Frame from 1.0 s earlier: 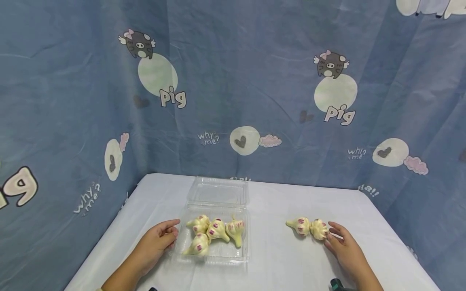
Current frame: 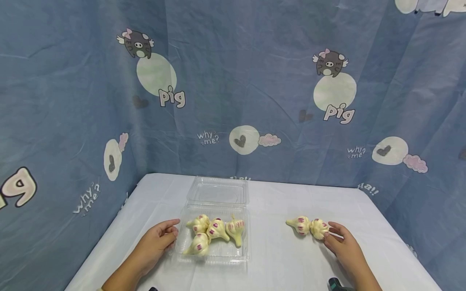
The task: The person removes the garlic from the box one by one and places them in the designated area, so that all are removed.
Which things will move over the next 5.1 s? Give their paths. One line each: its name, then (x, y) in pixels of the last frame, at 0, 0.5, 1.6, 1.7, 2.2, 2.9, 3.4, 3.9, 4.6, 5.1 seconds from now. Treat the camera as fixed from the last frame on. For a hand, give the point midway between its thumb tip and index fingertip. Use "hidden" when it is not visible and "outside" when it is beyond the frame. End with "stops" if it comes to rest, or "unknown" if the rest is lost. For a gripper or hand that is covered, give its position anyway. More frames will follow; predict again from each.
right hand: (315, 226) (321, 223) (284, 219) (280, 221) (258, 230) (240, 231) (231, 223) (224, 219) (218, 218) (216, 223)

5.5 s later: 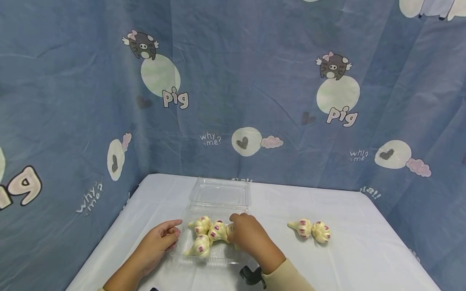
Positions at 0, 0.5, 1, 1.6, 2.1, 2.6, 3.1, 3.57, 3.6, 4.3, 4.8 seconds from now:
white garlic bulb with purple stripes: (231, 231) (229, 232) (228, 233) (229, 229) (231, 225) (232, 223) (236, 221) (243, 217) (244, 217) (256, 217) (264, 216)
right hand: (221, 227) (221, 232) (222, 232) (220, 228) (221, 223) (220, 221) (224, 218) (231, 214) (232, 213) (243, 214) (252, 213)

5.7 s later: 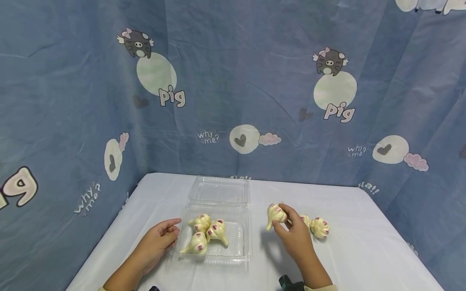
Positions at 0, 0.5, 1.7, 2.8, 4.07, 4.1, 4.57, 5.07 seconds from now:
white garlic bulb with purple stripes: (277, 214) (285, 215) (307, 217) (326, 217) (344, 221) (344, 221) (346, 225) (342, 229)
right hand: (265, 211) (274, 212) (297, 213) (316, 213) (336, 216) (336, 216) (338, 221) (333, 225)

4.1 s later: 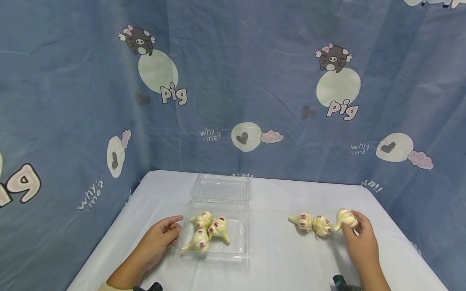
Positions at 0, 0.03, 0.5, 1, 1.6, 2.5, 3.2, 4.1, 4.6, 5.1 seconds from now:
white garlic bulb with purple stripes: (346, 219) (347, 219) (348, 223) (344, 228) (339, 228) stops
right hand: (338, 215) (339, 215) (340, 219) (335, 223) (330, 223) (329, 223) (335, 219) (285, 215) (261, 219) (244, 226)

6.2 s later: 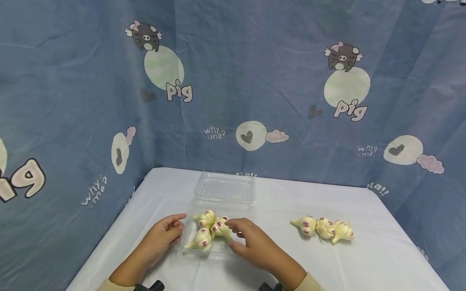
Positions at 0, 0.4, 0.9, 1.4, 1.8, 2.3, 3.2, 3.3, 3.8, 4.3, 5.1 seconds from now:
white garlic bulb with purple marks: (202, 239) (202, 239) (202, 239) (201, 240) (201, 239) (199, 240) (201, 234) (201, 232) (207, 226) (219, 216) (241, 212)
white garlic bulb with purple spots: (221, 227) (220, 228) (230, 221) (239, 227) stops
right hand: (218, 231) (209, 233) (197, 236) (191, 236) (188, 235) (188, 235) (193, 231) (193, 230) (198, 223) (211, 213) (231, 209)

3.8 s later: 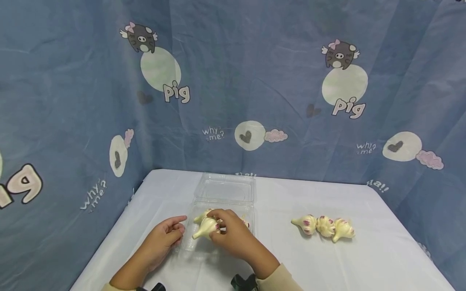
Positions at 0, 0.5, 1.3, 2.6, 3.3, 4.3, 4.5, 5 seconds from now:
white garlic bulb with purple marks: (208, 227) (220, 217) (241, 212) (270, 223) (283, 228) (300, 238) (306, 239) (315, 242)
right hand: (199, 224) (211, 215) (231, 210) (260, 221) (272, 225) (291, 235) (297, 237) (305, 239)

